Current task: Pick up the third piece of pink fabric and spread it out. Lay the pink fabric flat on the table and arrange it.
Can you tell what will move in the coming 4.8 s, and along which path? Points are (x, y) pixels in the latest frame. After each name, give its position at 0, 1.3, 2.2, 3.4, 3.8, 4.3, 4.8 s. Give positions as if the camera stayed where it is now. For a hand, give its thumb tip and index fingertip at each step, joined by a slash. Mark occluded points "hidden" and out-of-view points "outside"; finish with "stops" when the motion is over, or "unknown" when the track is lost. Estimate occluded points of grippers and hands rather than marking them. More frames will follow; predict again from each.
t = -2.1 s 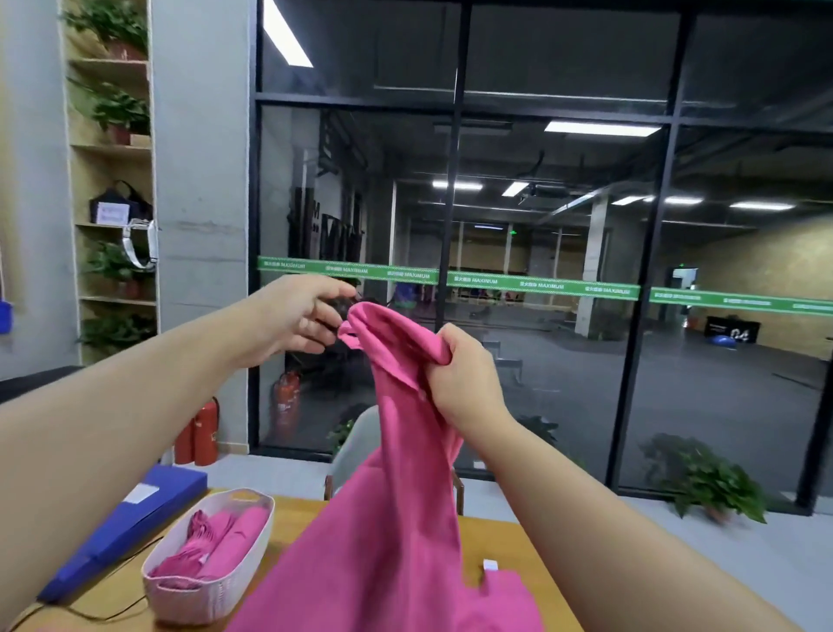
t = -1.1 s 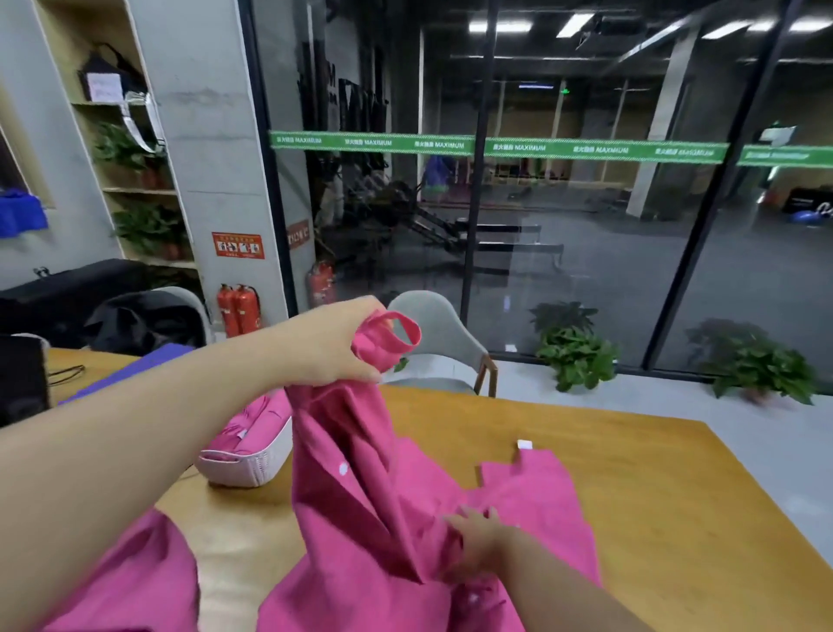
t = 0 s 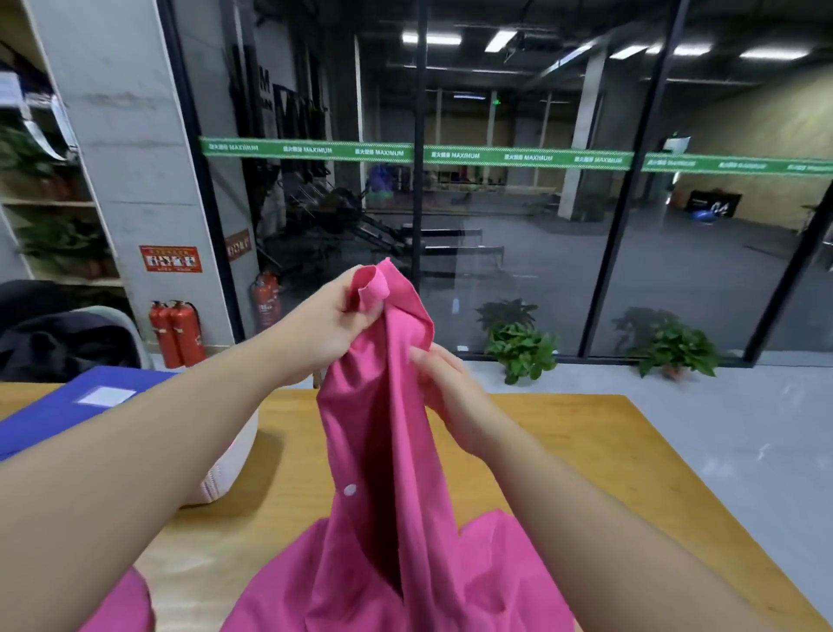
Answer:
pink cloth with hanging loop and white snap: (391, 502) (416, 524) (483, 440) (467, 497) (473, 492) (460, 482) (452, 482)
left hand: (399, 282)/(400, 293) (453, 385)/(447, 376) (379, 354)/(348, 310) (358, 508)/(344, 479) (402, 448)/(388, 458) (373, 419)/(360, 412) (500, 416)/(488, 400)
right hand: (395, 359)/(385, 356) (442, 359)/(456, 354) (607, 356)/(609, 351) (587, 502)/(602, 471) (542, 442)/(553, 431) (521, 429)/(531, 425) (544, 430)/(568, 420)

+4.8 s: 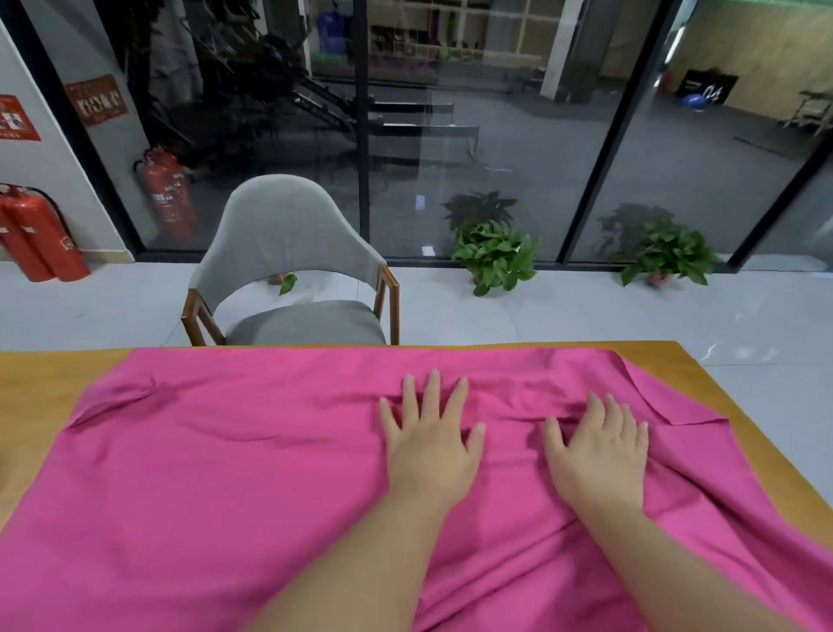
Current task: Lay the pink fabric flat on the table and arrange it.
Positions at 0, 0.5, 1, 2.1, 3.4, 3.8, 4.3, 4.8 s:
pink cloth with hanging loop and white snap: (384, 534) (421, 531) (439, 528) (418, 576) hidden hidden hidden hidden
left hand: (481, 413)/(458, 371) (486, 426)/(465, 379) (473, 421)/(449, 375) (470, 467)/(428, 402) unknown
right hand: (556, 421)/(598, 401) (669, 390)/(724, 370) (539, 388)/(572, 365) (500, 449)/(517, 391) unknown

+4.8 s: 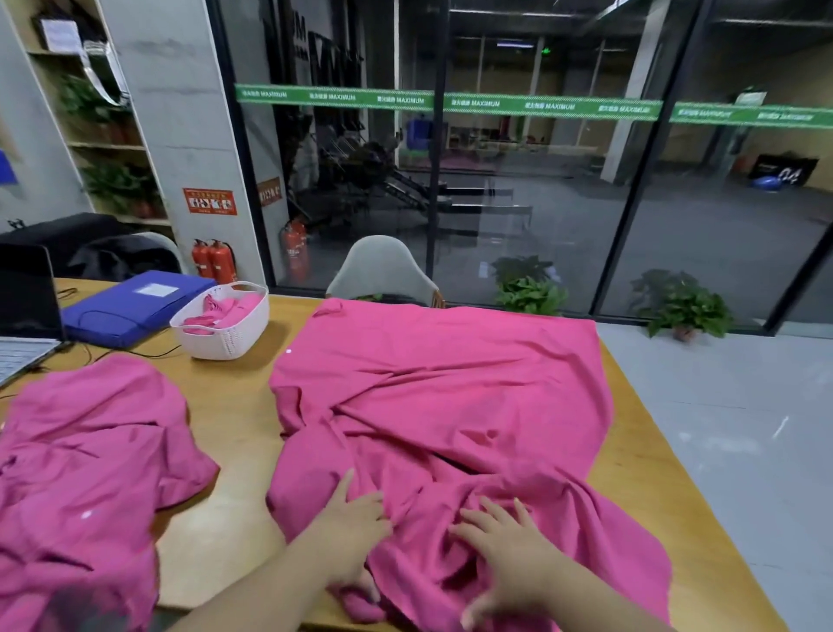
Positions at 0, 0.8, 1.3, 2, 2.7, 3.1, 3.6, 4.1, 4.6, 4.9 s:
pink cloth with hanging loop and white snap: (449, 450) (439, 453) (438, 455) (439, 453) (454, 457) (445, 434) (451, 428) (460, 406) (456, 418) (448, 431)
left hand: (368, 582)/(388, 523) (377, 510)/(363, 445) (309, 546)/(307, 523) (332, 540)/(318, 522) (313, 442)/(315, 432) (289, 453)/(291, 441) (268, 436)/(286, 426) (302, 443)/(290, 387) (248, 434)/(280, 400) (255, 474)/(262, 452)
right hand: (467, 619)/(456, 532) (470, 493)/(503, 439) (556, 556)/(548, 526) (616, 531)/(608, 527) (595, 557)/(614, 533) (611, 484)/(617, 464) (595, 503)/(601, 461) (646, 433)/(646, 410) (685, 467)/(648, 444) (647, 509)/(644, 476)

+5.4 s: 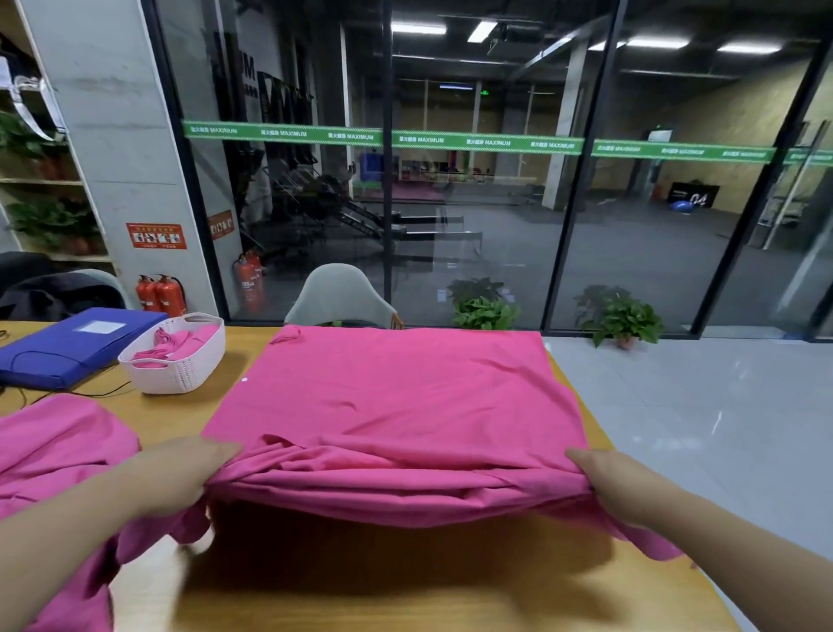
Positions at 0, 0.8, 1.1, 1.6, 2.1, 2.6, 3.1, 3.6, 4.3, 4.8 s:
pink cloth with hanging loop and white snap: (404, 430) (416, 444) (403, 464) (406, 475) (407, 480) (417, 478) (434, 488) (443, 488) (434, 494) (434, 494)
crumpled pink cloth: (46, 476) (46, 476) (46, 476) (46, 476) (46, 476) (46, 476) (46, 476) outside outside (2, 491)
left hand: (209, 465)/(235, 464) (208, 517)/(242, 509) (202, 561)/(229, 542) (226, 582)/(236, 511) (212, 556)/(237, 516) (214, 523)/(212, 526) (167, 550)/(159, 558) (114, 560)/(129, 540) (142, 540)/(139, 527) (133, 529)/(139, 508)
right hand: (582, 474)/(567, 470) (609, 478)/(605, 493) (613, 511)/(600, 513) (576, 545)/(593, 528) (600, 550)/(579, 525) (463, 541)/(454, 532) (356, 521)/(354, 500) (356, 510)/(357, 505) (326, 526)/(331, 485) (325, 528)/(330, 486)

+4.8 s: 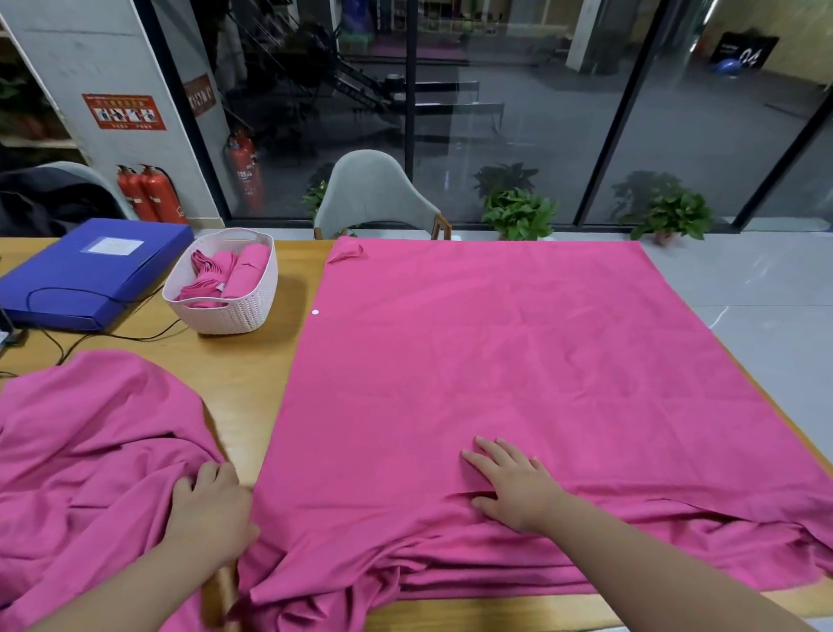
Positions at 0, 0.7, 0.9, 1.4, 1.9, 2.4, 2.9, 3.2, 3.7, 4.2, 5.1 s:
pink cloth with hanging loop and white snap: (514, 410) (514, 410) (514, 410) (514, 410) (480, 392) (497, 420) (497, 420) (504, 415) (502, 431) (492, 422) (485, 403)
crumpled pink cloth: (91, 482) (155, 440) stops
left hand: (257, 509)/(252, 481) (367, 447)/(365, 445) (405, 354)/(398, 351) (389, 276)/(376, 260) (328, 249)/(313, 248) (327, 257)/(326, 251) (399, 498)/(394, 480) (365, 517)/(357, 520) (351, 476)/(307, 469) (397, 398)/(366, 380) (347, 268)/(359, 261)
right hand: (472, 497)/(461, 446) (529, 395)/(529, 385) (498, 339)/(500, 328) (476, 272)/(476, 263) (459, 265)/(459, 250) (459, 357)/(445, 340) (463, 487)/(459, 467) (479, 509)/(482, 495) (529, 415)/(533, 406) (604, 500)/(595, 479) (656, 402)/(642, 378)

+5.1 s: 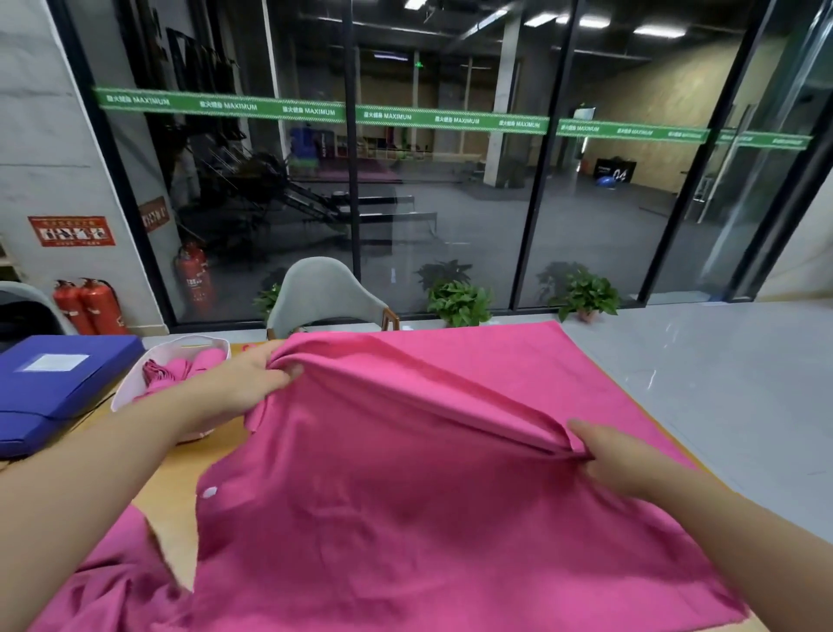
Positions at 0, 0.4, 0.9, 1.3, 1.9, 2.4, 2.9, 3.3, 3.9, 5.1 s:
pink cloth with hanging loop and white snap: (436, 476) (440, 478) (416, 426) (409, 380) (400, 377) (374, 367) (368, 385) (354, 389) (351, 397) (372, 413)
left hand: (306, 365)/(316, 358) (299, 400)/(284, 387) (294, 305)/(295, 294) (301, 265)/(291, 254) (303, 339)/(292, 341) (317, 308)/(314, 311) (290, 348)/(290, 349) (279, 350)/(278, 341) (280, 351)/(279, 346) (322, 404)/(315, 405)
right hand: (580, 456)/(566, 437) (589, 442)/(587, 424) (578, 333)/(561, 339) (512, 288)/(504, 289) (414, 347)/(441, 351) (325, 317)/(326, 316) (308, 340)/(319, 342) (298, 339)/(302, 344) (305, 333)/(304, 332) (300, 338)/(305, 326)

